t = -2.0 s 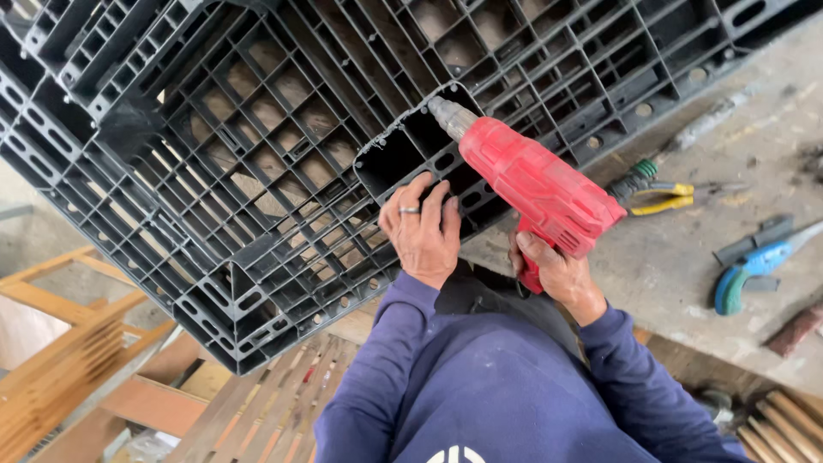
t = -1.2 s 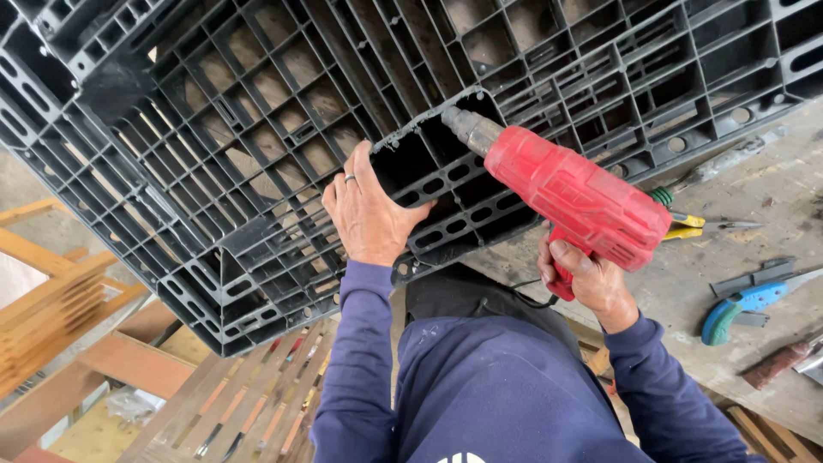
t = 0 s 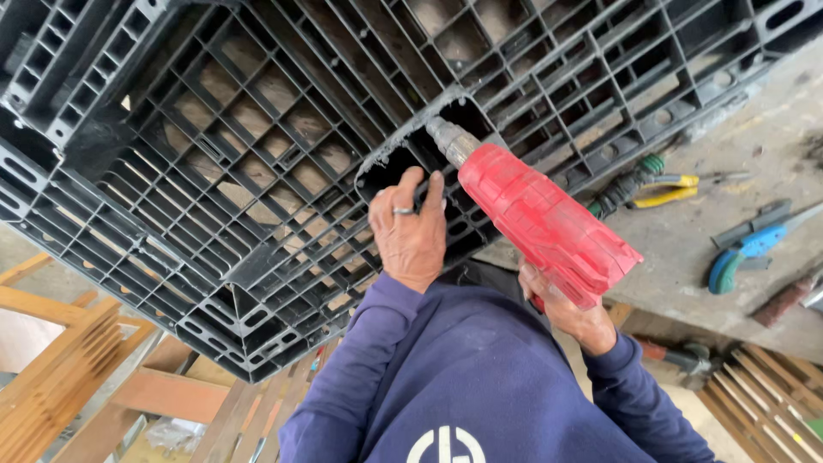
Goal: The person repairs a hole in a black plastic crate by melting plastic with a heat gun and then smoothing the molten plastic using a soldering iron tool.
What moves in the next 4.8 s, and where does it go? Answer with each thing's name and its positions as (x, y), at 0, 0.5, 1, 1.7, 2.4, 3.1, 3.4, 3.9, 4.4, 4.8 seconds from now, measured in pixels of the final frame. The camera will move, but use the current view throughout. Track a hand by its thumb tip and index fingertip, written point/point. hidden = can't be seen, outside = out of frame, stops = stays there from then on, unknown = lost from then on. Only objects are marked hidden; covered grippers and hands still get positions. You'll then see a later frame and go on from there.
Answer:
red heat gun: (538, 219) (544, 227) (528, 226) (507, 219) (519, 219) (524, 211) (531, 209) (543, 221) (532, 216) (524, 221)
left hand: (440, 201)/(438, 170) (465, 189)/(438, 173) (449, 182)/(439, 171) (447, 175)/(437, 181) (445, 178)/(436, 174) (447, 192)/(424, 171) stops
right hand: (526, 264)/(521, 256) (528, 272)/(525, 266) (522, 280)/(523, 255) (520, 259)/(514, 228) (524, 270)/(521, 228) (530, 266)/(518, 237) (530, 267)/(527, 236) (539, 272)/(537, 248) (534, 275)/(532, 245) (532, 276)/(522, 244)

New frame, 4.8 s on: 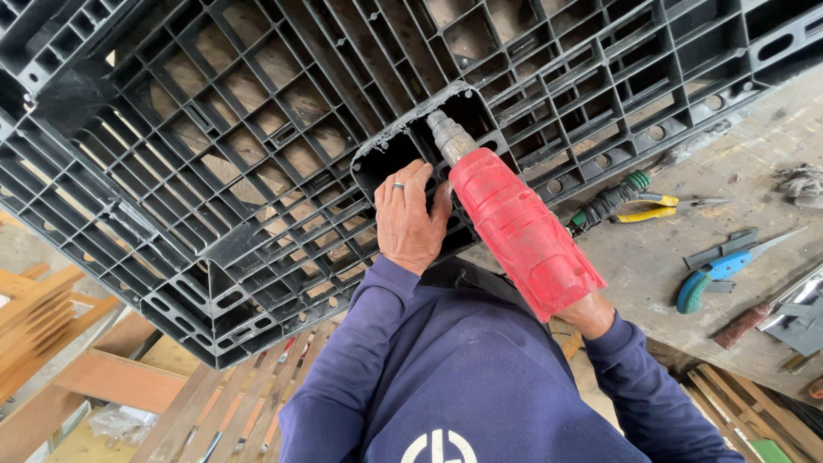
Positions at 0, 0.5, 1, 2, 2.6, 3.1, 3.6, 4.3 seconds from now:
red heat gun: (517, 226) (513, 224) (513, 218) (518, 207) stops
right hand: (519, 281)/(513, 248) (531, 257)/(512, 234) (513, 267)/(511, 236) (517, 256)/(512, 226) (516, 253)/(509, 222) (515, 258)/(503, 234) (516, 253)/(506, 227) (513, 254)/(507, 223)

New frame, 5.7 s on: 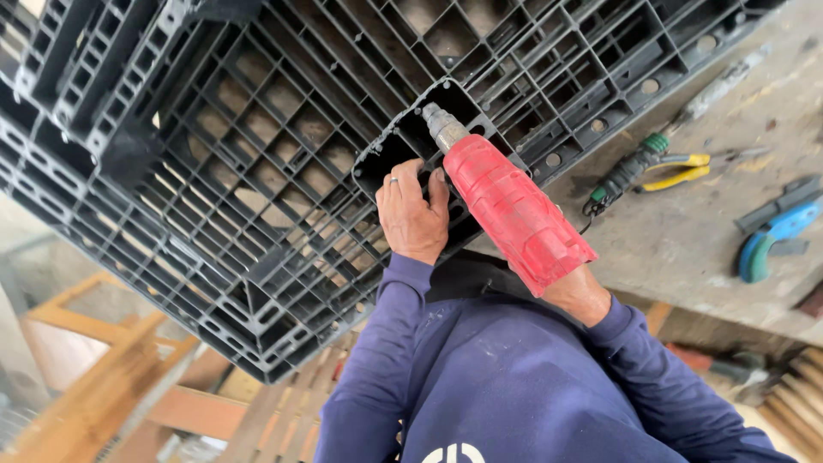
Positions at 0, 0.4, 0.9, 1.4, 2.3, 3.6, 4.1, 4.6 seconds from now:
red heat gun: (512, 208) (497, 215) (491, 218) (476, 220) (473, 223) (483, 222) (481, 223) (503, 214)
right hand: (516, 265)/(510, 239) (489, 267)/(488, 235) (481, 268)/(480, 241) (466, 265)/(478, 236) (467, 263)/(472, 243) (484, 254)/(477, 232) (479, 256)/(478, 231) (483, 266)/(487, 236)

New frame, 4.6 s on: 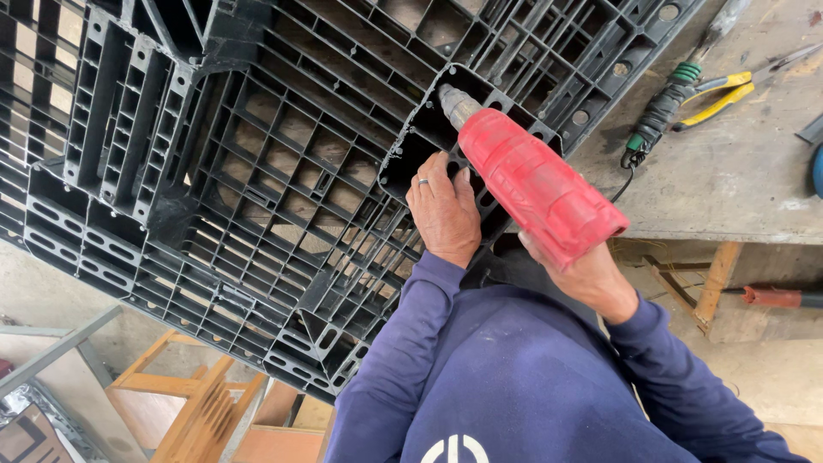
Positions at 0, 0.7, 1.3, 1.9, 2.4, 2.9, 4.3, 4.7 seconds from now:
red heat gun: (534, 184) (584, 183) (592, 167) (579, 158) (578, 145) (583, 141) (600, 102) (602, 93)
left hand: (466, 174)/(445, 151) (476, 187)/(463, 164) (478, 188)/(462, 165) (478, 186)/(464, 165) (488, 179)/(464, 158) (490, 178)/(467, 161) (485, 177)/(462, 161) (483, 178)/(458, 163)
right hand: (527, 242)/(524, 210) (585, 234)/(587, 233) (592, 220)/(594, 224) (583, 205)/(581, 210) (585, 199)/(585, 198) (592, 194)/(586, 191) (619, 157)/(598, 144) (630, 143)/(605, 135)

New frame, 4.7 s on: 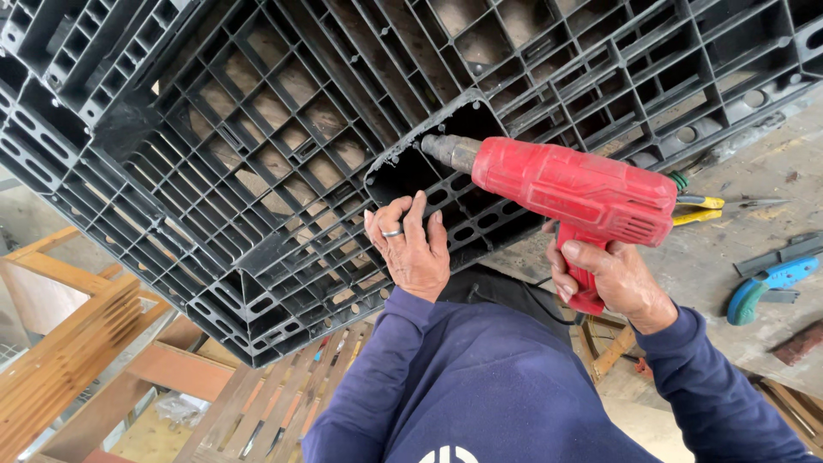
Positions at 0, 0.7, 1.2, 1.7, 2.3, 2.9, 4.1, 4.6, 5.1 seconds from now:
red heat gun: (566, 193) (572, 195) (586, 198) (572, 222) (533, 250) (525, 249) stops
right hand: (568, 247)/(554, 228) (570, 246)/(552, 230) (581, 251)/(565, 232) (565, 286)/(566, 265) (560, 317)/(525, 269) (555, 321)/(515, 273) (537, 319)/(510, 277) (536, 318)/(505, 274) (544, 320)/(513, 278)

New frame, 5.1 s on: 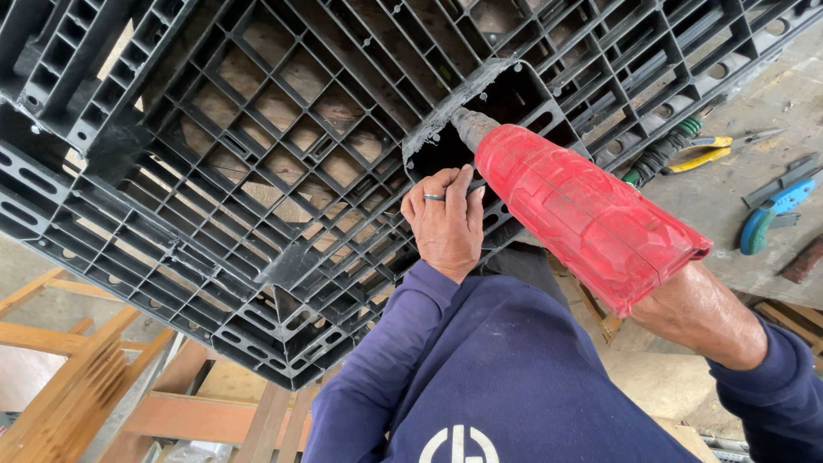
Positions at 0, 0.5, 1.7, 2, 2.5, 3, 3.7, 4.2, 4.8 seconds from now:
red heat gun: (579, 211) (578, 212) (618, 200) (596, 199) (574, 210) (580, 217) (595, 214) (587, 218) (537, 254)
left hand: (480, 191)/(468, 167) (481, 192)/(468, 167) (483, 195)/(471, 172) (486, 195)/(474, 170) (489, 193)/(477, 168) (490, 194)/(478, 168) (485, 192)/(474, 168) (490, 200)/(478, 182) (475, 232)/(482, 216)
right hand: (614, 279)/(575, 241) (619, 281)/(571, 240) (606, 257)/(596, 239) (583, 252)/(583, 258) (566, 258)/(569, 260) (569, 266)/(568, 268) (584, 269)/(581, 242) (583, 277)/(579, 248) (564, 309)/(569, 253)

